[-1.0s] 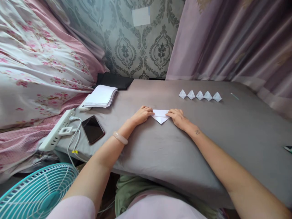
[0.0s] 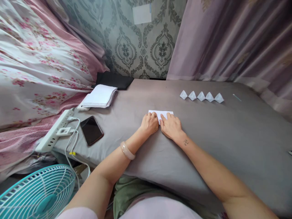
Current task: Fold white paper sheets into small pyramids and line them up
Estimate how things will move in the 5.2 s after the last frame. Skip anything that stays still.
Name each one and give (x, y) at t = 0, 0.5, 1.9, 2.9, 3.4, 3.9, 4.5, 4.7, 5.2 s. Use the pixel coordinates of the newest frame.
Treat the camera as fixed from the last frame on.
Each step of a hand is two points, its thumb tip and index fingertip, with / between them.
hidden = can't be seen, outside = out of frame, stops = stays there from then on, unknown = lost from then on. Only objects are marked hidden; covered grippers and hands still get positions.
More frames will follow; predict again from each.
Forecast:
left hand: (157, 120)/(156, 118) (155, 114)/(153, 116) (157, 115)/(155, 116) (156, 116)/(156, 118) (154, 114)/(152, 116) (153, 113)/(151, 116) (153, 114)/(151, 116) (153, 114)/(151, 116) (152, 115)/(151, 114)
right hand: (161, 120)/(161, 115) (169, 114)/(170, 118) (173, 112)/(173, 108) (175, 118)/(172, 119) (176, 116)/(178, 120) stops

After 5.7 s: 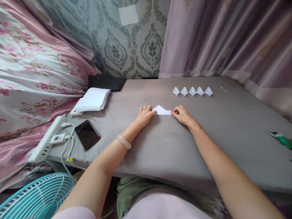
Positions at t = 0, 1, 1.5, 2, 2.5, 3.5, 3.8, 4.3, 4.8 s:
white folded paper: (160, 111) (158, 110) (167, 108) (153, 111) (157, 106) (158, 115) (154, 113) (148, 109) (146, 111)
left hand: (150, 114)/(157, 114) (146, 119)/(150, 113) (150, 112)/(153, 112) (151, 114)/(155, 113) (158, 108)/(158, 109) (155, 105)/(157, 105) (152, 103)/(154, 102) (146, 100)/(147, 96) (146, 100)/(147, 96)
right hand: (172, 113)/(173, 114) (159, 120)/(159, 113) (167, 118)/(168, 111) (163, 116)/(161, 111) (171, 105)/(169, 104) (159, 111)/(165, 107) (157, 106)/(154, 103) (150, 103)/(146, 95) (146, 100)/(146, 98)

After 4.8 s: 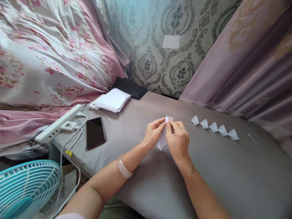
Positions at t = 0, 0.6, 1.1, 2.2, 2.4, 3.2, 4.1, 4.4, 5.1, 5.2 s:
left hand: (168, 123)/(169, 119) (170, 126)/(172, 122) (169, 126)/(170, 121) (166, 121)/(167, 122) (163, 118)/(164, 120) (166, 121)/(164, 121) (162, 119)/(161, 120) (163, 118)/(163, 120) (166, 121)/(166, 121) (166, 121)/(166, 121)
right hand: (168, 123)/(167, 120) (172, 124)/(169, 124) (172, 124)/(169, 123) (167, 124)/(164, 129) (165, 124)/(165, 131) (165, 123)/(165, 120) (165, 127)/(161, 117) (166, 129)/(162, 117) (167, 130)/(164, 120) (167, 128)/(165, 119)

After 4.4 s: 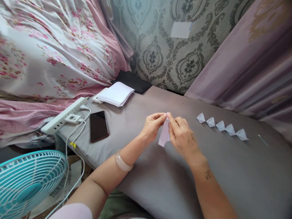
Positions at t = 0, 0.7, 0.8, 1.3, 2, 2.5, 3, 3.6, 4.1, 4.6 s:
white folded paper: (165, 131) (167, 134) (167, 136) (170, 135) (168, 139) (169, 141) (168, 141) (164, 125) (166, 124) (166, 123)
left hand: (168, 115)/(168, 116) (172, 118)/(171, 118) (172, 118)/(172, 118) (173, 120)/(172, 121) (172, 123)/(168, 124) (172, 124)/(169, 126) (171, 125)/(168, 126) (159, 113)/(156, 116) (159, 113)/(157, 116) (156, 114)/(157, 114)
right hand: (171, 126)/(167, 113) (172, 128)/(170, 116) (172, 125)/(170, 116) (174, 122)/(169, 123) (168, 126)/(168, 128) (169, 128)/(169, 129) (168, 129)/(168, 129) (162, 133)/(161, 135) (165, 133)/(164, 134) (168, 132)/(166, 132)

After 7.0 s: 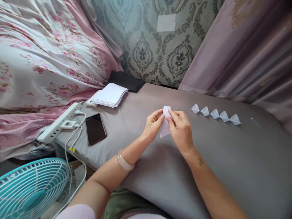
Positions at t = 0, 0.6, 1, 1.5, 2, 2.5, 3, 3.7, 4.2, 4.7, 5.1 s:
white folded paper: (165, 123) (165, 125) (165, 126) (166, 127) (168, 128) (169, 128) (171, 129) (161, 127) (162, 129) stops
left hand: (167, 115)/(167, 110) (169, 117)/(169, 110) (169, 117)/(170, 112) (169, 118)/(170, 111) (170, 119)/(172, 111) (171, 119)/(174, 112) (172, 119)/(175, 113) (164, 112)/(165, 112) stops
right hand: (169, 118)/(166, 110) (169, 116)/(167, 113) (170, 115)/(169, 114) (172, 116)/(168, 111) (171, 114)/(170, 112) (172, 113)/(170, 114) (172, 113)/(170, 114) (164, 116)/(164, 116) (164, 117)/(165, 113) (161, 120)/(161, 127) (163, 117)/(161, 115)

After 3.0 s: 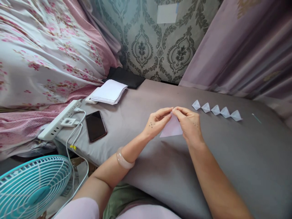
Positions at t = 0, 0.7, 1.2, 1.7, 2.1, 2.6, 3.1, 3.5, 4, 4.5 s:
white folded paper: (172, 125) (162, 124) (163, 126) (163, 126) (164, 128) (164, 125) (161, 125) (161, 125) (160, 126) (164, 125)
left hand: (173, 115)/(176, 110) (165, 108)/(166, 109) (164, 107)/(165, 107) (163, 107)/(164, 107) (165, 108)/(165, 108) (164, 110)/(163, 111) (162, 110)/(162, 111) (161, 110)/(161, 110) (164, 109)/(165, 110) (166, 110)/(165, 111)
right hand: (173, 110)/(171, 110) (165, 113)/(165, 113) (164, 114)/(166, 109) (161, 117)/(162, 123) (164, 113)/(162, 111) (164, 112)/(164, 108) (163, 113)/(161, 107) (165, 115)/(159, 107) (168, 119)/(162, 108) (167, 110)/(165, 113)

